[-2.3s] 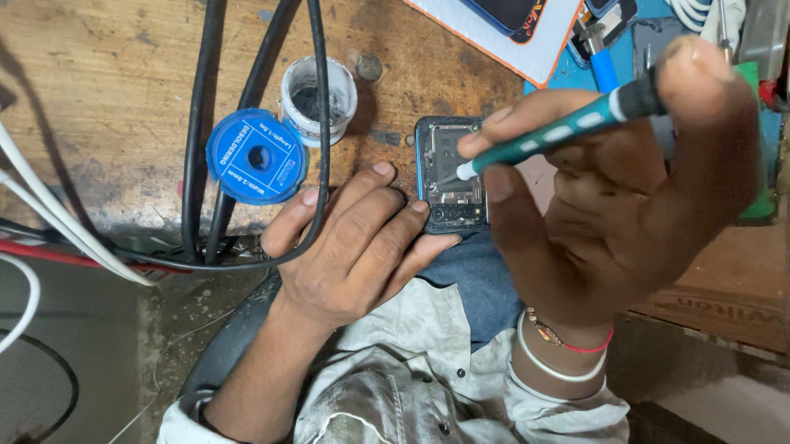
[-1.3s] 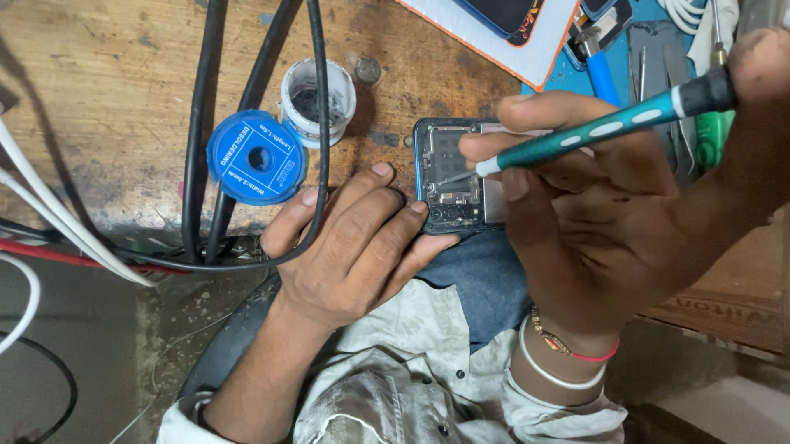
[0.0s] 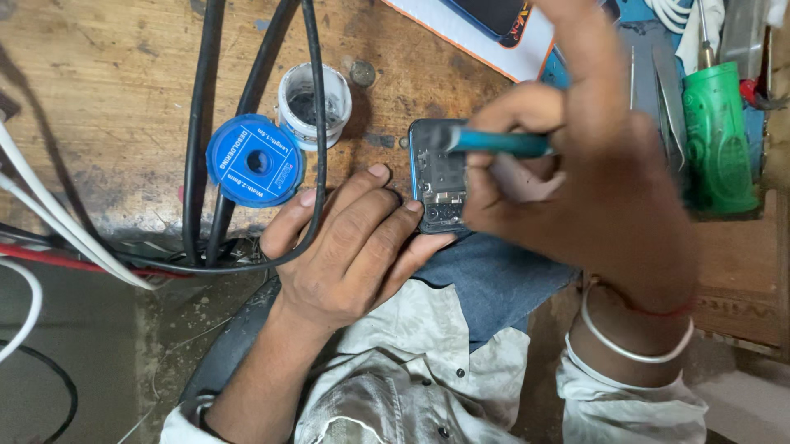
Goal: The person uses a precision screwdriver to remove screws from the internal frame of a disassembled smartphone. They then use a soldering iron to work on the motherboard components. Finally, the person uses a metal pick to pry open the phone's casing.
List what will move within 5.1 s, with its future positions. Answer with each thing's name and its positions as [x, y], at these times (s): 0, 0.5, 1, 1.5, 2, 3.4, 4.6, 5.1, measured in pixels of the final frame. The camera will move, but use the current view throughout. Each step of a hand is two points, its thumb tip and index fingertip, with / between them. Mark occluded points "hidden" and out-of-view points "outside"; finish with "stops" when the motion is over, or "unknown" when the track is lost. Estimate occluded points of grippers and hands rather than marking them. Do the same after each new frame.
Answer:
teal precision screwdriver: [500, 143] [641, 53] [552, 120] [468, 119] [466, 125] [638, 69] [397, 137] [599, 59]
right hand: [483, 165]/[554, 24] [601, 71]/outside [523, 129]/[624, 13] [473, 117]/outside [466, 129]/[447, 4] [613, 87]/[631, 68] [440, 121]/[372, 4] [565, 75]/[615, 42]

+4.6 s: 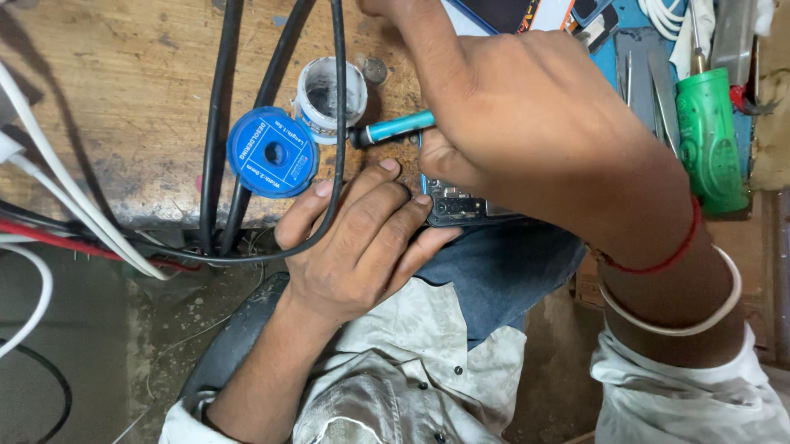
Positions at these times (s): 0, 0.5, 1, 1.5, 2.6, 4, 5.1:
teal precision screwdriver: [407, 125] [606, 49] [650, 63] [736, 38] [658, 148] [587, 140] [595, 120]
right hand: [449, 109]/outside [571, 65]/[622, 31] [618, 72]/[678, 21] [711, 90]/[733, 52] [624, 165]/[673, 138] [570, 152]/[692, 90] [559, 133]/[787, 39]

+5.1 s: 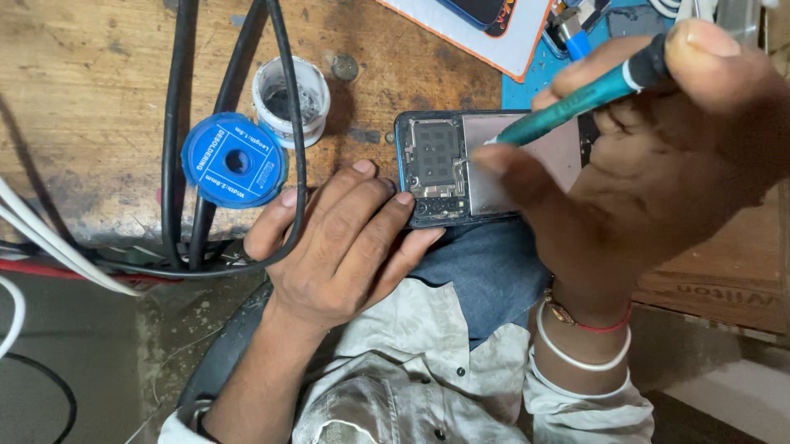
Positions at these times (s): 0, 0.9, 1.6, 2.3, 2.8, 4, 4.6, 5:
teal precision screwdriver: [571, 106] [569, 106] [586, 103] [632, 130] [572, 222] [585, 188] [590, 186] [588, 204]
right hand: [536, 122]/[765, 7] [537, 110]/outside [534, 118]/[785, 22] [558, 157]/[779, 81] [537, 223]/[707, 186] [538, 211]/[722, 132] [529, 211]/[706, 148] [539, 207]/[696, 148]

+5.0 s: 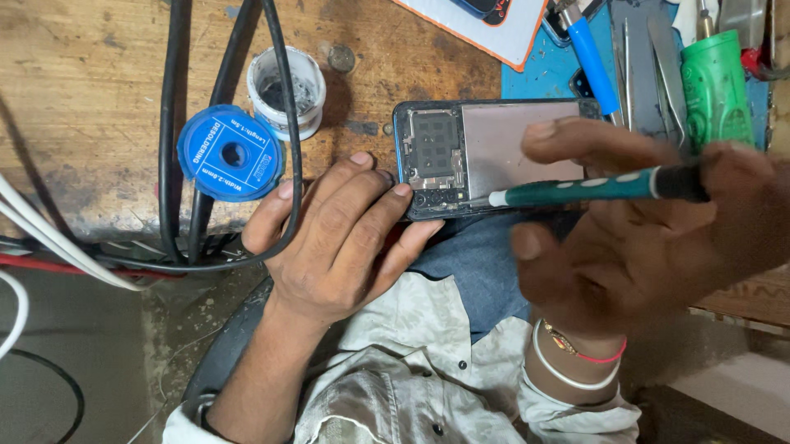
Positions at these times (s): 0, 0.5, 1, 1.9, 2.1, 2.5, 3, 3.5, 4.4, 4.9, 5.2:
teal precision screwdriver: [586, 190] [646, 143] [645, 7] [662, 58] [628, 89] [609, 95] [527, 144] [406, 136] [652, 27] [717, 27] [750, 27]
right hand: [538, 195]/[692, 128] [598, 160]/[737, 102] [636, 47]/outside [612, 101]/[649, 61] [557, 121]/[591, 84] [536, 125]/[569, 96] [472, 168]/[524, 135] [453, 174]/[462, 123] [574, 57]/[615, 24] [716, 56]/[737, 55] [719, 64]/[736, 59]

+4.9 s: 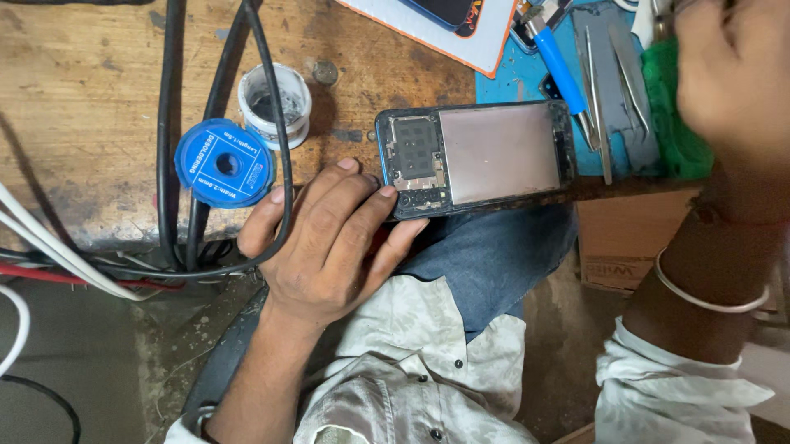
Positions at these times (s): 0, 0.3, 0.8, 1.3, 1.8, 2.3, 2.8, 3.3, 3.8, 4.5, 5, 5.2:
teal precision screwdriver: [661, 25] [690, 24] [643, 64] stops
green-handled tool with thin metal rod: [670, 109] [670, 109] [694, 102] [726, 76] [625, 252] [619, 286] [623, 297] [561, 358] [561, 355] [542, 353] [533, 350] [536, 342]
left hand: [414, 220]/[387, 194] [424, 220]/[387, 197] [430, 222]/[396, 200] [426, 224]/[391, 199] [436, 226]/[394, 192] [441, 226]/[397, 199] stops
right hand: [675, 51]/[693, 48] [679, 57]/[694, 53] [706, 85]/[706, 79] [698, 94]/[714, 76] [609, 290]/[629, 228] [603, 321]/[615, 297] [617, 329]/[614, 287] [555, 389]/[562, 308] [562, 378]/[561, 311] [551, 375]/[541, 303] [543, 366]/[532, 301] [543, 351]/[544, 292]

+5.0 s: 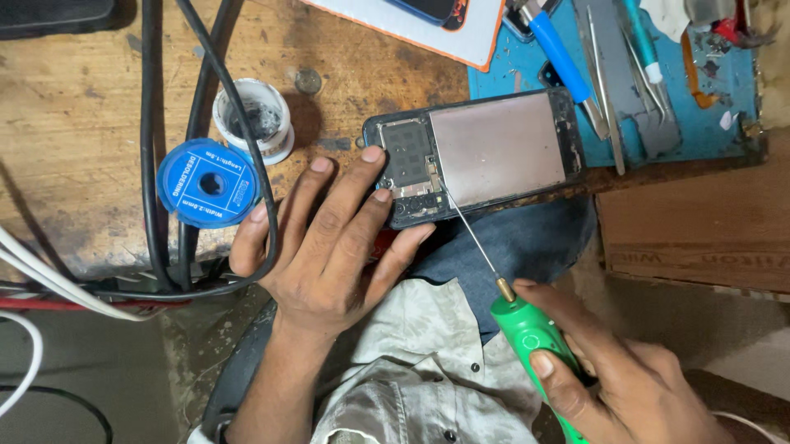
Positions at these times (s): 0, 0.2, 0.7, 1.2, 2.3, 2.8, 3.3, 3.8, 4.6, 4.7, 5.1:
green-handled tool with thin metal rod: [533, 343] [538, 335] [601, 244] [596, 225] [617, 259] [619, 239] [617, 233] [606, 224] [586, 220] [586, 219] [588, 231]
left hand: [429, 224]/[383, 197] [428, 226]/[386, 201] [428, 224]/[383, 198] [430, 221]/[386, 195] [433, 224]/[382, 197] [436, 213]/[380, 190] [435, 217]/[382, 192] [435, 216]/[382, 194] [434, 215]/[379, 195] [434, 215]/[380, 195] [426, 216]/[341, 178]
right hand: [546, 359]/[535, 293] [547, 344]/[550, 283] [600, 282]/[626, 215] [596, 257]/[594, 191] [585, 302]/[608, 245] [607, 283]/[616, 195] [618, 276]/[617, 188] [596, 265]/[587, 179] [585, 271]/[564, 181] [581, 261]/[571, 177] [584, 276]/[578, 192]

